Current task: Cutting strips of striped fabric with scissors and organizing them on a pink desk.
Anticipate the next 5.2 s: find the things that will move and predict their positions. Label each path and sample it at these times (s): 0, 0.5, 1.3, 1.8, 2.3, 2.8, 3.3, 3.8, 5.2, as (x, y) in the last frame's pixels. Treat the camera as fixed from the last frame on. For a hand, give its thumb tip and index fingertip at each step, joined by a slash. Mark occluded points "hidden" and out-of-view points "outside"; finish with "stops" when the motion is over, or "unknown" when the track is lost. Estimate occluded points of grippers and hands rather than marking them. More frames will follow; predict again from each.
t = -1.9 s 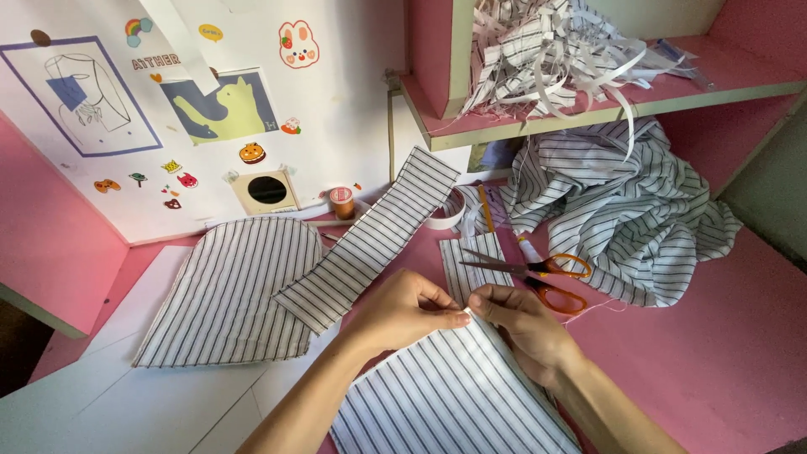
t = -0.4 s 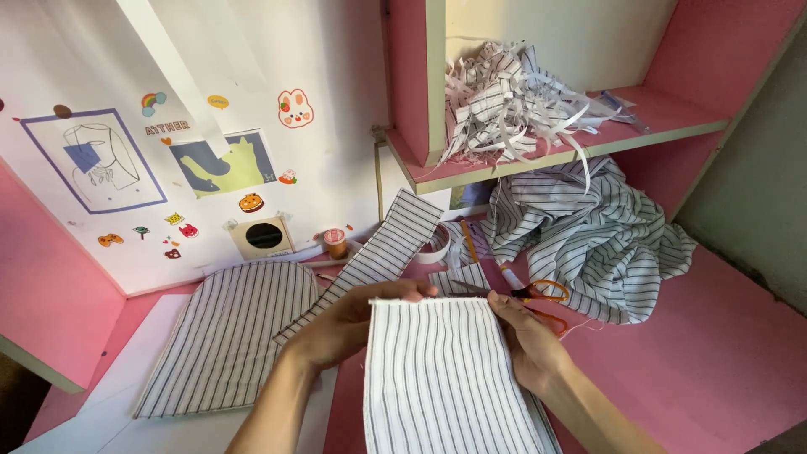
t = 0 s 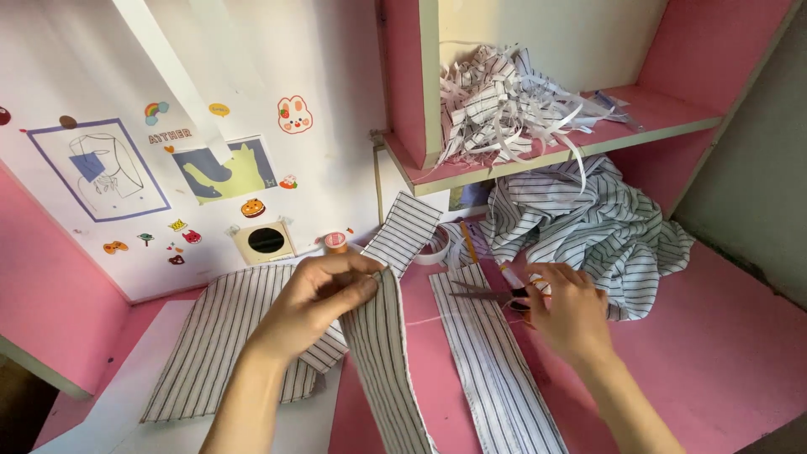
large striped fabric panel: (385, 372) (385, 381) (365, 383) (399, 396) (395, 398) (385, 403) (403, 386) stops
orange-handled scissors: (511, 296) (532, 256) (490, 302) (460, 338) (456, 338) (476, 303) (465, 306) (475, 303) (566, 279)
white sewing thread: (424, 320) (466, 281) hidden hidden hidden hidden hidden hidden hidden
left hand: (375, 287)/(381, 283) (402, 288)/(411, 284) (389, 285)/(393, 284) (417, 291)/(422, 292) (417, 294)/(423, 296) (415, 304)/(420, 305) (427, 293)/(418, 284) (416, 280)/(419, 271) (513, 39)/(529, 57)
right hand: (529, 296)/(522, 279) (534, 293)/(534, 252) (498, 326)/(473, 288) (473, 365)/(445, 317) (472, 368)/(448, 318) (485, 328)/(478, 283) (479, 325)/(470, 287) (479, 331)/(484, 278) (552, 299)/(573, 261)

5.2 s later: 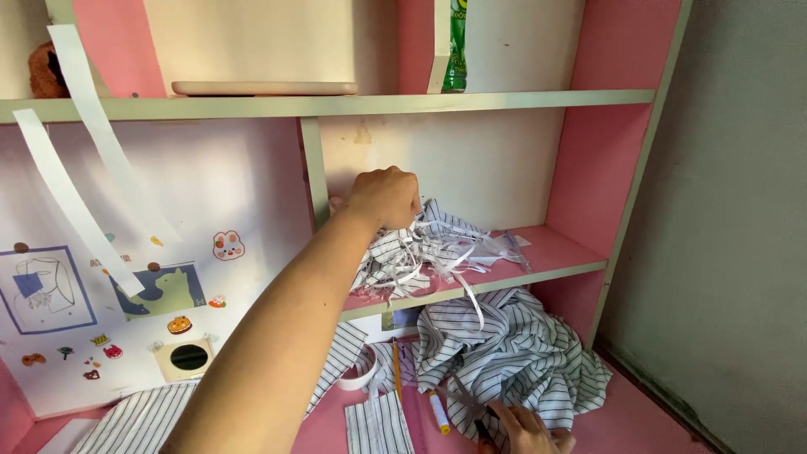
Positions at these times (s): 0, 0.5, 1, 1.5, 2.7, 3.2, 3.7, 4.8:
orange-handled scissors: (482, 419) (475, 435) (468, 445) stops
white sewing thread: hidden hidden hidden hidden outside outside (356, 394) outside
left hand: (396, 205)/(417, 217) (409, 250)/(422, 247) outside outside outside outside outside/(156, 447) (185, 430)/(213, 422)
right hand: (468, 441)/(493, 397) outside/(481, 413) outside/(400, 418) outside (336, 426)/outside outside (400, 391)/(429, 413) (359, 409)/(370, 380)

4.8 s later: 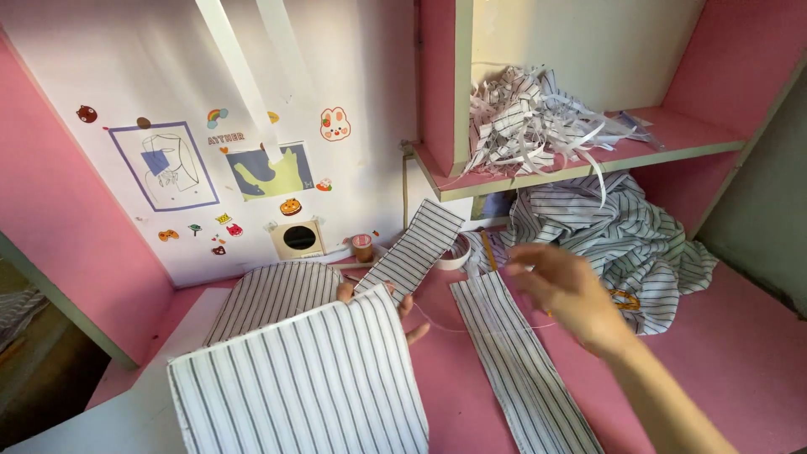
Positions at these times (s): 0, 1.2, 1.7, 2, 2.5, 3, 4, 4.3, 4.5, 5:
large striped fabric panel: (309, 385) (428, 422) (425, 437) (422, 436) (417, 436) (416, 439) (424, 439) stops
white sewing thread: (479, 329) (543, 329) stops
left hand: (333, 292)/(353, 288) (426, 343)/(429, 332) (420, 353)/(422, 353) (424, 354)/(427, 338) (420, 347)/(424, 341) (425, 356)/(428, 346) (426, 346)/(430, 343) (423, 348)/(430, 346) stops
right hand: (515, 272)/(517, 250) (438, 347)/(429, 345) (433, 355)/(421, 345) (432, 352)/(420, 347) stops

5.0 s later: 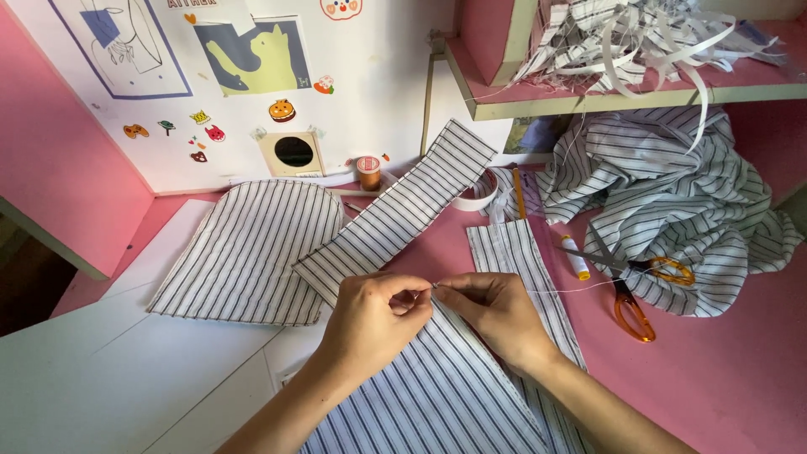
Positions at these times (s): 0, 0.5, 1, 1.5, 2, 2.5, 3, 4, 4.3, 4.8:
large striped fabric panel: (419, 393) (426, 398) (427, 399) (417, 384) (418, 384) (421, 389) (427, 370) (452, 310) (445, 289) (427, 320)
long cross-striped fabric strip: (396, 217) (396, 217) (396, 217) (396, 217) (396, 217) (396, 217) (396, 217) (396, 217) (396, 217) (413, 217)
thin white paper strip: hidden hidden hidden (420, 279) (426, 270) (420, 291) (381, 278) outside hidden hidden
left hand: (427, 299)/(433, 292) (428, 305)/(437, 300) (430, 304)/(432, 301) (412, 277)/(416, 271) (422, 290)/(424, 263) (440, 298)/(436, 279) (371, 241)/(380, 243) (764, 87)/(741, 128) outside (426, 228)/(408, 186)
right hand: (435, 294)/(427, 287) (441, 298)/(431, 292) (436, 299)/(426, 295) (442, 278)/(438, 276) (444, 274)/(437, 268) (437, 282)/(435, 277) (461, 261)/(452, 258) (493, 259)/(489, 245) (489, 255)/(480, 251) (483, 254)/(476, 256)

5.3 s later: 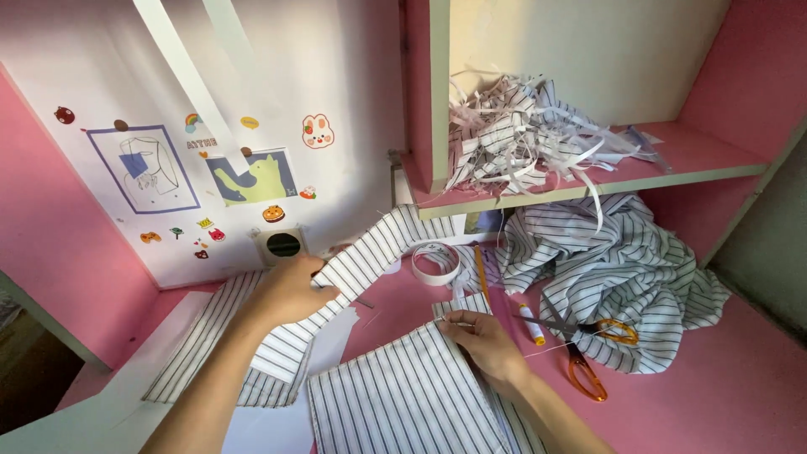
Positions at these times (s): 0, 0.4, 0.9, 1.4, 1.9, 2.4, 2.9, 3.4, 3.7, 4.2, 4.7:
large striped fabric panel: (403, 404) (395, 411) (388, 416) (402, 422) (390, 432) (393, 429) (390, 423) (397, 423) (397, 424) (414, 426) (411, 417)
long cross-striped fabric strip: (340, 280) (324, 286) (226, 351) (292, 347) (302, 351) (344, 361) (362, 356) (370, 345) (371, 346) (346, 349) (344, 253)
left hand: (335, 293)/(313, 297) (235, 275)/(269, 276) (239, 311)/(299, 296) (282, 319)/(282, 310) (323, 310)/(328, 304) (370, 317)/(371, 308) (378, 316)/(382, 306) (379, 316)/(393, 316) (379, 314)/(388, 308) (359, 293)/(371, 285) (300, 254)/(311, 251)
right hand: (444, 329)/(436, 324) (442, 342)/(436, 329) (435, 349)/(426, 334) (429, 352)/(423, 337) (422, 354)/(418, 346) (424, 357)/(421, 346) (429, 349)/(427, 337) (433, 341)/(429, 329) (434, 340)/(429, 329) (428, 352)/(425, 348) (423, 368)/(420, 371)

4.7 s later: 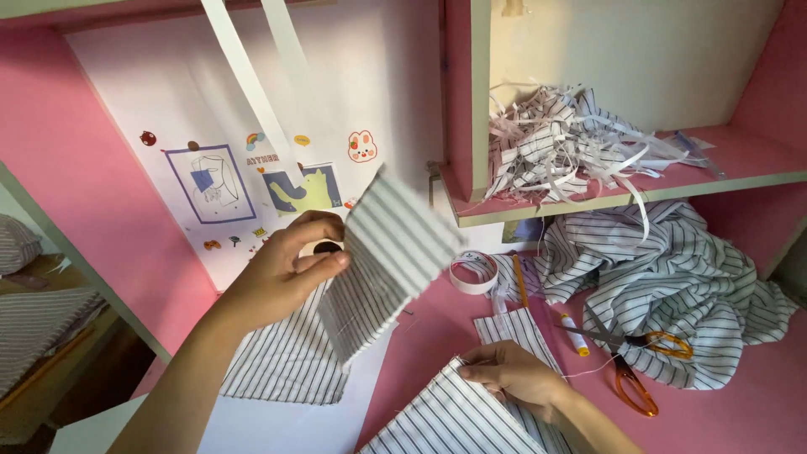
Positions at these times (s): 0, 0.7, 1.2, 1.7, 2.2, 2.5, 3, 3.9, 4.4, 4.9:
large striped fabric panel: (448, 422) (444, 437) (458, 438) (458, 428) (458, 414) (453, 409) (447, 416) (425, 443) (425, 435) (418, 431)
long cross-striped fabric strip: (385, 259) (382, 371) (389, 357) (415, 332) (442, 330) (501, 309) (457, 337) stops
white sewing thread: (590, 370) (590, 370) (590, 370) (590, 370) (590, 370) (590, 370) (590, 370) (577, 309) (672, 366) (654, 376)
left hand: (345, 259)/(354, 257) (354, 340)/(365, 337) (389, 337)/(401, 316) (403, 347)/(413, 336) (425, 345)/(437, 331) (426, 341)/(441, 335) (463, 332)/(454, 319) (440, 381)/(417, 385) (438, 393)/(413, 389) (436, 375)/(429, 371)
right hand: (459, 375)/(456, 378) (461, 375)/(457, 364) (487, 375)/(475, 349) (470, 350)/(468, 336) (476, 331)/(469, 325) (479, 328)/(472, 322) (470, 326)/(462, 325) (663, 269)/(659, 265) outside unknown

